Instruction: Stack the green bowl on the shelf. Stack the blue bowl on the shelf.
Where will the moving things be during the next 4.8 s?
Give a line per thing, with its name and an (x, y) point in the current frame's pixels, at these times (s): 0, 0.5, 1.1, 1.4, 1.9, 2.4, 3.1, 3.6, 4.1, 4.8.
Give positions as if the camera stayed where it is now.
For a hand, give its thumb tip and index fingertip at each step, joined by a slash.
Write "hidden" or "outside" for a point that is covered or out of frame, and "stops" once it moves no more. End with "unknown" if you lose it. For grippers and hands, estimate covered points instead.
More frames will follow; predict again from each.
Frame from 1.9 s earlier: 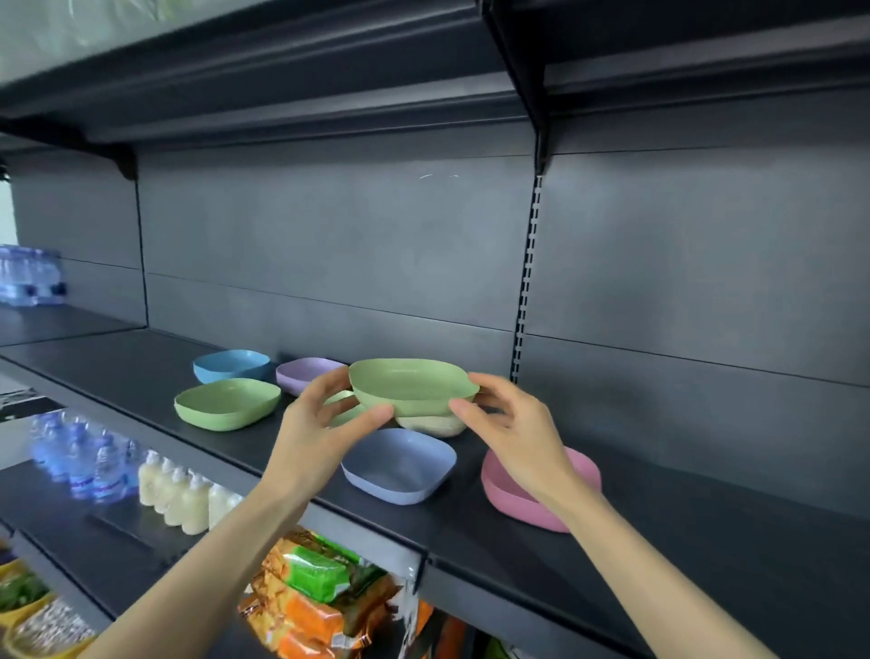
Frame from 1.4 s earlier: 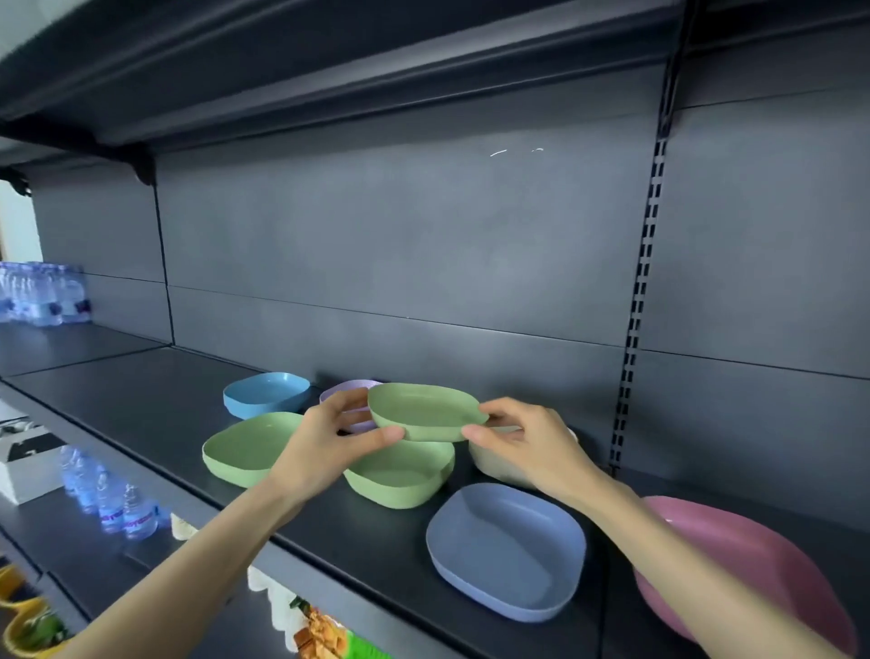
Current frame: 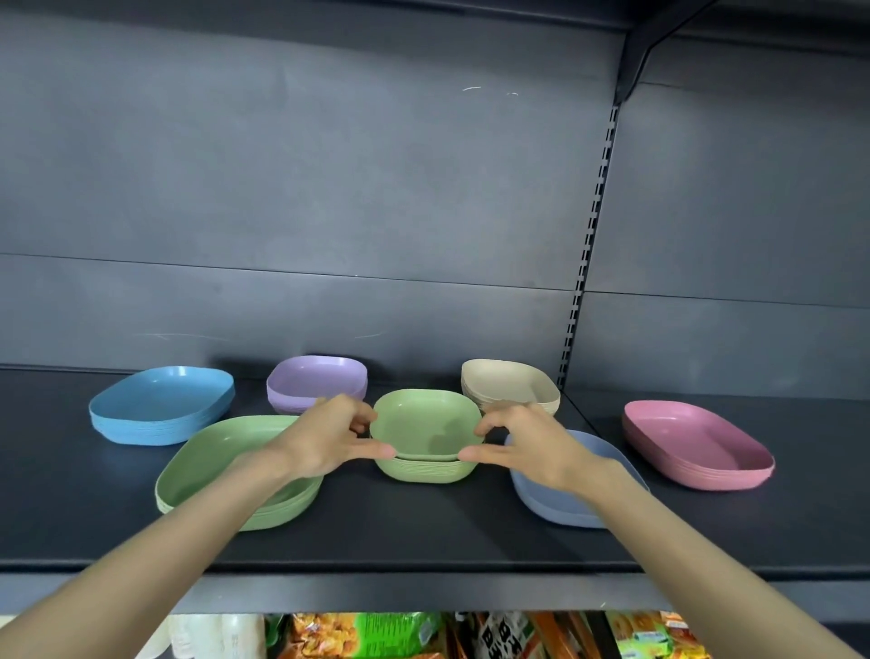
left hand: (407, 451)/(367, 443) (391, 470)/(360, 442) (558, 343)/(554, 291) (763, 355)/(750, 293) outside outside outside outside outside outside
right hand: (456, 450)/(476, 437) (459, 458)/(485, 453) (654, 348)/(646, 308) outside/(864, 310) outside outside outside outside outside outside

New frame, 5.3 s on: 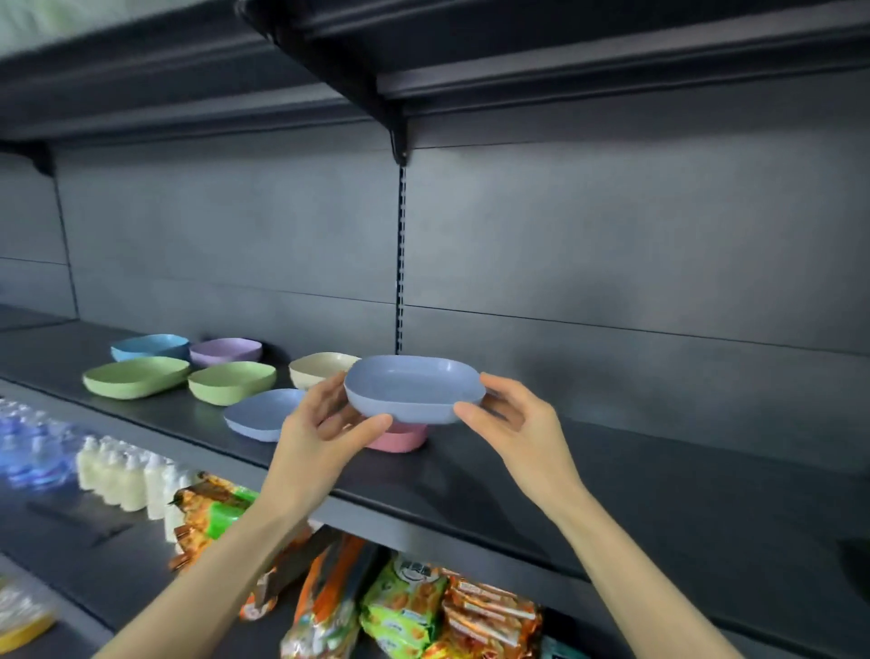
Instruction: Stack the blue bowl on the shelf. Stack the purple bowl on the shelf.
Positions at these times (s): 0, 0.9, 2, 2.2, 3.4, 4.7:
gray-blue bowl: (413, 387) (277, 358) (269, 402) (269, 406) (279, 408) (279, 408)
left hand: (385, 422)/(363, 373) (244, 369)/(243, 351) (230, 411)/(249, 391) (233, 420)/(245, 397) (258, 353)/(281, 324) (843, 398)/(852, 333)
right hand: (457, 408)/(470, 376) (295, 366)/(316, 350) (268, 417)/(299, 401) (267, 424)/(298, 407) (316, 370)/(345, 348) outside

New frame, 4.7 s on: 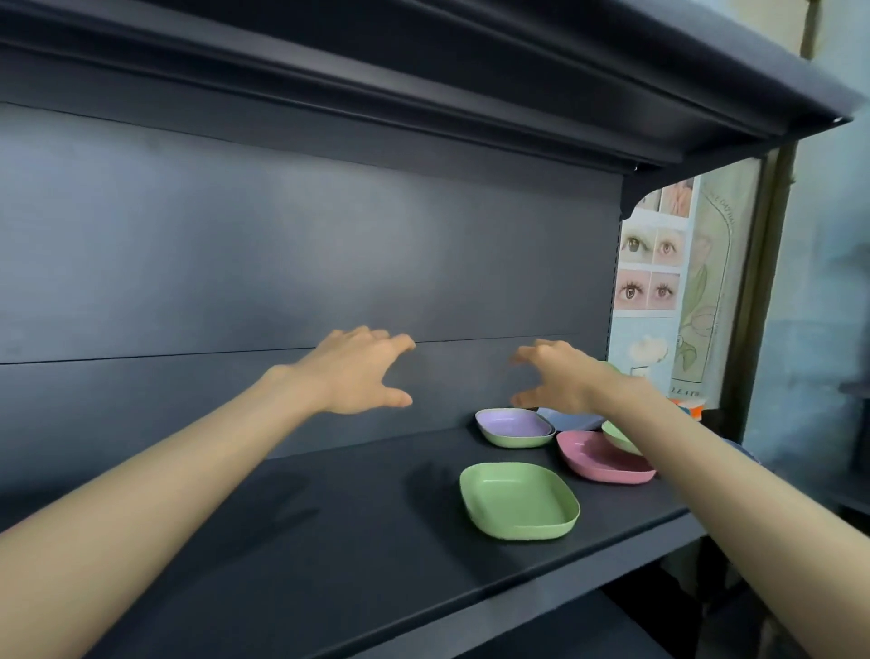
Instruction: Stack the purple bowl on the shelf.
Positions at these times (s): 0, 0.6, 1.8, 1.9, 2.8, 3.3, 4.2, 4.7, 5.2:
purple bowl: (514, 423) (514, 423) (510, 427) (510, 425) (422, 368) (78, 498) outside outside outside
left hand: (418, 389)/(418, 334) (500, 391)/(491, 359) (517, 437)/(515, 435) (518, 428)/(517, 426) (463, 366)/(401, 360) (82, 514)/outside unknown
right hand: (510, 395)/(508, 352) (544, 393)/(542, 369) (545, 431)/(541, 433) (543, 423)/(543, 427) (489, 359)/(491, 360) (210, 470)/(210, 473) outside outside outside

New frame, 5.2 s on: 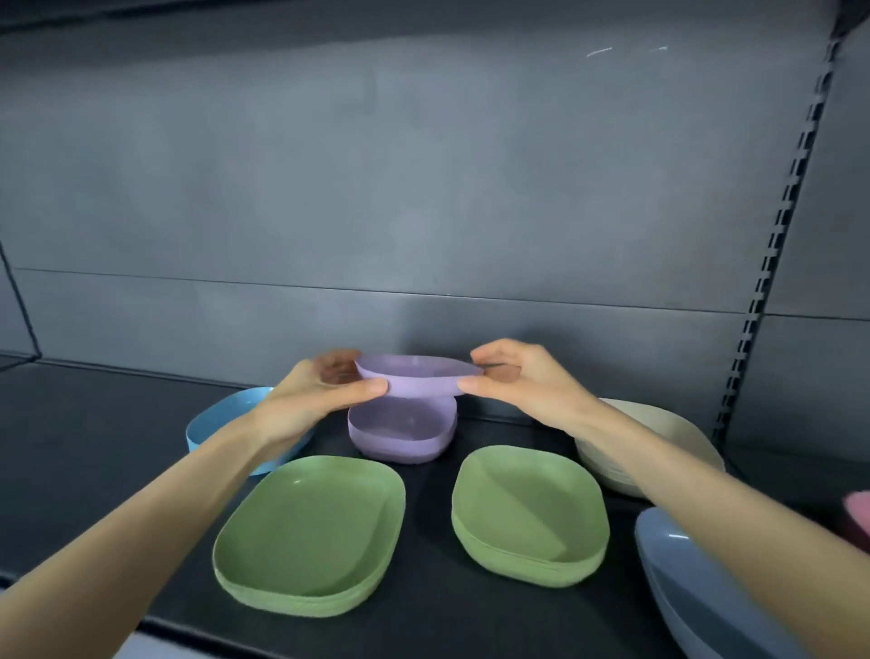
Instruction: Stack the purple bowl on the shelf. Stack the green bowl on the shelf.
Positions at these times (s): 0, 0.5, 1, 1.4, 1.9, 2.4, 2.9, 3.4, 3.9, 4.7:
purple bowl: (417, 375) (414, 394) (422, 409) (426, 417) (429, 428) (429, 428) hidden hidden hidden hidden
left hand: (385, 388)/(370, 354) (360, 410)/(371, 371) (349, 423)/(362, 394) (345, 433)/(373, 406) (382, 400)/(392, 365) (677, 363)/(691, 285) outside outside outside outside
right hand: (459, 381)/(468, 354) (438, 411)/(449, 382) (421, 437)/(442, 406) (419, 442)/(446, 399) (454, 420)/(474, 383) (852, 390)/(866, 315) outside outside outside outside

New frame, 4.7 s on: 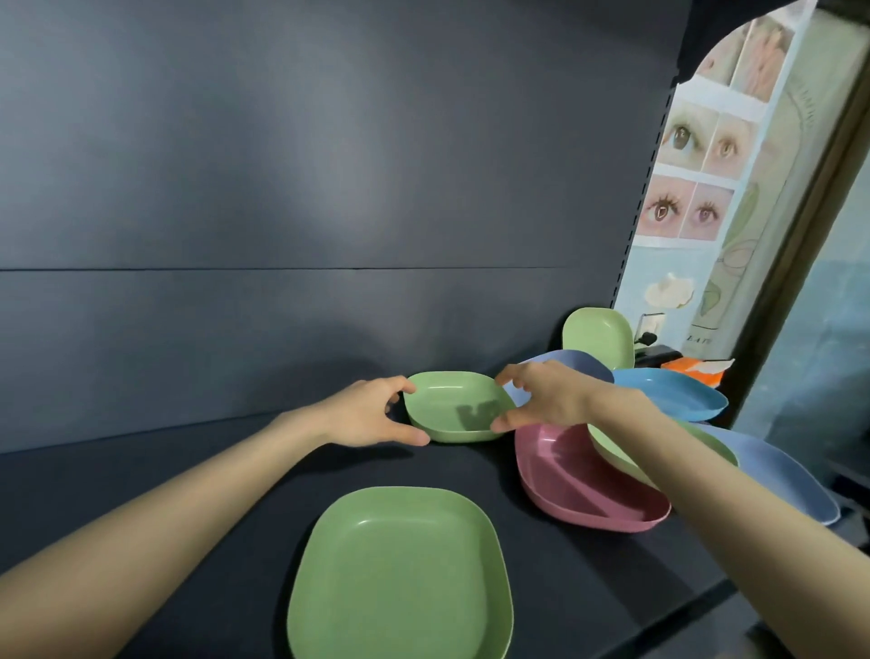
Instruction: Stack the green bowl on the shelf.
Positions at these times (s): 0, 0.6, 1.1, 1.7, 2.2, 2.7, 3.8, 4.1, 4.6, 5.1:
small green bowl: (457, 405) (454, 400) (418, 374) (425, 551) (352, 532) (336, 516) (338, 526) stops
left hand: (429, 440)/(417, 386) (434, 434)/(411, 391) (380, 418)/(369, 351) outside/(349, 538) (314, 621)/(277, 533) (286, 592)/(291, 529) (396, 492)/(381, 377) (565, 452)/(544, 351) (719, 503)/(661, 433) (700, 501)/(658, 483)
right hand: (488, 425)/(493, 378) (478, 426)/(485, 377) (452, 417)/(476, 356) (483, 619)/(490, 509) (414, 581)/(415, 491) (394, 559)/(391, 477) (538, 441)/(533, 369) (667, 412)/(654, 356) (750, 446)/(717, 389) (733, 473)/(697, 432)

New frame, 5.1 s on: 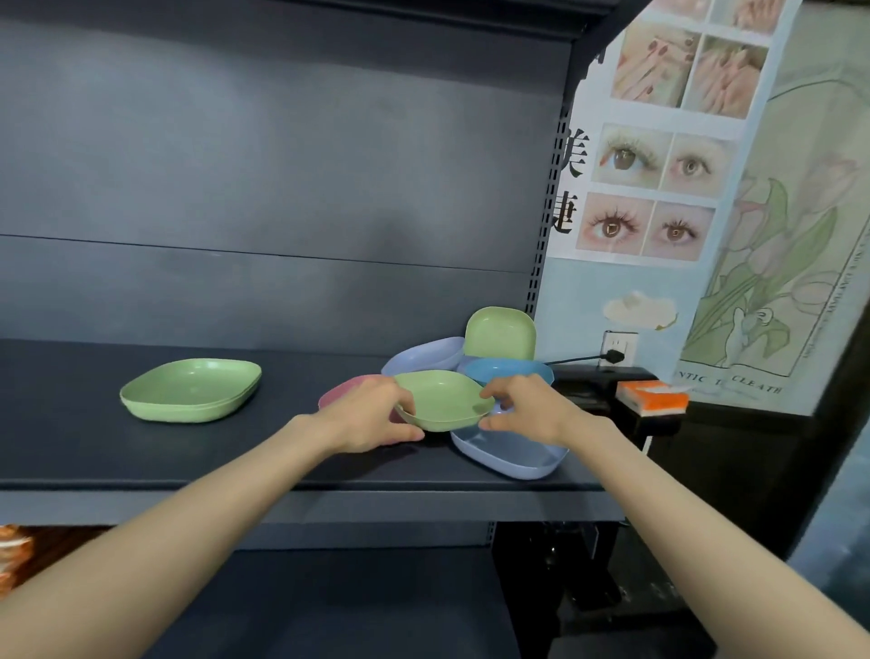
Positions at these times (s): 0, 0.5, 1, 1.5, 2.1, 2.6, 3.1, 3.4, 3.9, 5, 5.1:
small green bowl: (443, 399) (347, 334) outside outside outside outside outside outside outside hidden hidden
left hand: (422, 427)/(409, 415) (321, 368)/(305, 366) outside outside outside outside outside outside outside outside outside
right hand: (478, 422)/(481, 394) (372, 361)/(388, 330) outside/(3, 273) outside outside outside outside outside outside outside outside

